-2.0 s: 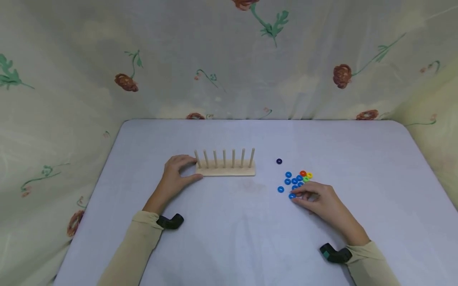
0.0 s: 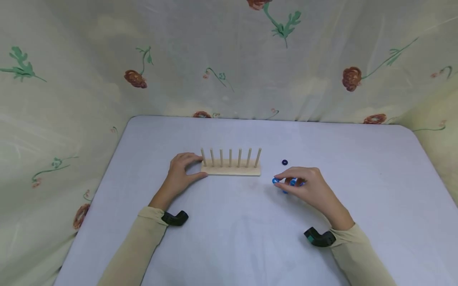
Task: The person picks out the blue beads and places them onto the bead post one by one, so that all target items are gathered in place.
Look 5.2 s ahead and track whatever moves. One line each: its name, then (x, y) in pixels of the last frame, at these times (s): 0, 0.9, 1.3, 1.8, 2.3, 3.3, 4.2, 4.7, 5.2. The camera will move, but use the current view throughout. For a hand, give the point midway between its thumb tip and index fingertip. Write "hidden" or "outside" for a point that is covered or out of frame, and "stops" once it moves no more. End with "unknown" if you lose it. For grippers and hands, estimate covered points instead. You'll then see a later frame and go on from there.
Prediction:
blue bead: (276, 180) (230, 154) (213, 150) (203, 148) (203, 147) (205, 165) stops
right hand: (278, 180) (234, 155) (218, 150) (209, 148) (209, 147) (206, 144) (213, 145) (239, 150) (274, 163)

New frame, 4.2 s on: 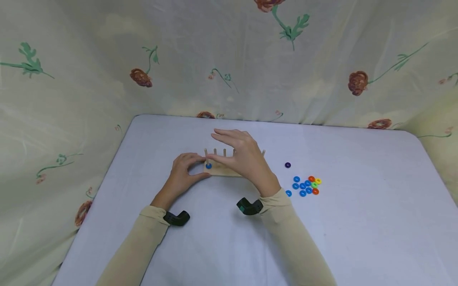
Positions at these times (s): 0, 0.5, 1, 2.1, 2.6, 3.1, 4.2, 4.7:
right hand: (217, 146) (243, 152) (278, 166) (288, 192) (288, 192) (288, 191) (288, 189) (286, 187)

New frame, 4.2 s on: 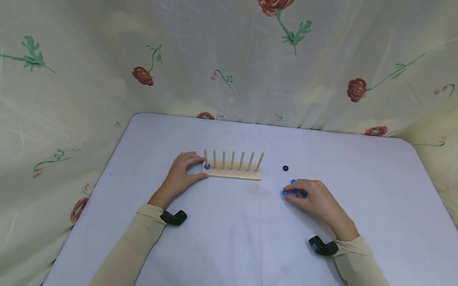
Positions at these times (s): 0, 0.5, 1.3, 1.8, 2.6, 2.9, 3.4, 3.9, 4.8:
blue bead: (284, 193) (282, 192) (263, 177) (235, 166) (210, 146) (205, 146) (206, 145) (212, 159) (212, 159)
right hand: (286, 192) (284, 189) (265, 177) (239, 166) (215, 148) (211, 149) stops

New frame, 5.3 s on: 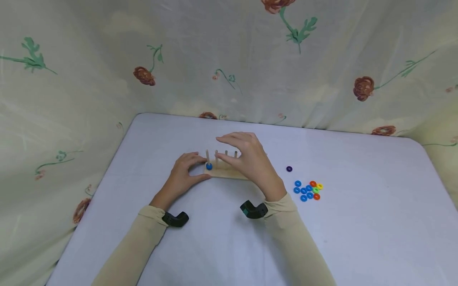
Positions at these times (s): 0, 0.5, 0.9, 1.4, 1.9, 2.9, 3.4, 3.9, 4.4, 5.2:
blue bead: (303, 198) (303, 198) (303, 198) (303, 198) (304, 197) (303, 193) (303, 191) (303, 190) (300, 188) (277, 170)
right hand: (222, 147) (250, 148) (276, 156) (295, 178) (303, 194) (303, 193) (303, 190) (303, 189) (301, 188) (278, 170)

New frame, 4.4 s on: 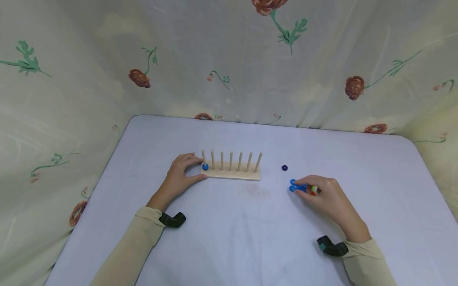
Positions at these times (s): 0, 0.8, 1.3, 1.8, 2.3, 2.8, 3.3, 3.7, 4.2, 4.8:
blue bead: (295, 187) (272, 169) (251, 156) (225, 152) (207, 150) (202, 151) (203, 150) (205, 165) stops
right hand: (296, 186) (273, 169) (253, 156) (229, 152) (212, 150) (208, 151) (208, 150) (206, 147) (207, 146) (214, 145)

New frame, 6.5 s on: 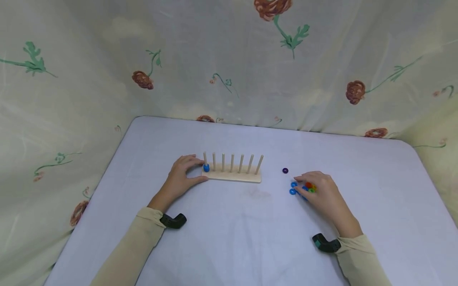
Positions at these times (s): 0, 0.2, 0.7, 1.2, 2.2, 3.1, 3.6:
blue bead: (294, 184) (294, 184) (294, 185) (295, 182) (297, 179) (280, 161) (258, 151)
right hand: (295, 182) (295, 182) (295, 183) (296, 182) (297, 178) (281, 162) (262, 152)

